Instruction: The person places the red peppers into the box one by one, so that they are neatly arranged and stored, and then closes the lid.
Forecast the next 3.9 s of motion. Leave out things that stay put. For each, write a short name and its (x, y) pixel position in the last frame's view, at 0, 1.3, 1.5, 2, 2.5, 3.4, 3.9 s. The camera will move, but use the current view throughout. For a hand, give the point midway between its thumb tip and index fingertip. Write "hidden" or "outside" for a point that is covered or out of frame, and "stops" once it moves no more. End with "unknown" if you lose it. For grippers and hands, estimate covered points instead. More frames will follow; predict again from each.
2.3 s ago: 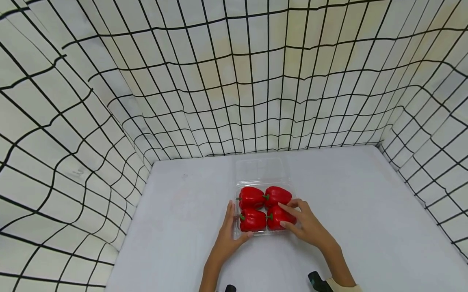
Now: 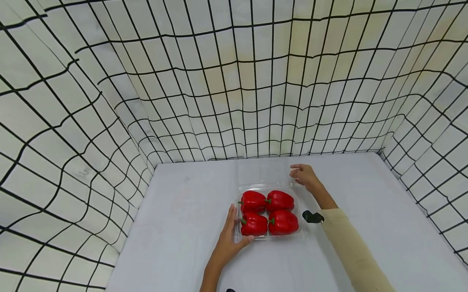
clear plastic hinged box lid: (265, 172) (268, 187) (268, 194) (269, 206) stops
right hand: (281, 170) (293, 186) (293, 190) (291, 201) (296, 217) (294, 232) (294, 232)

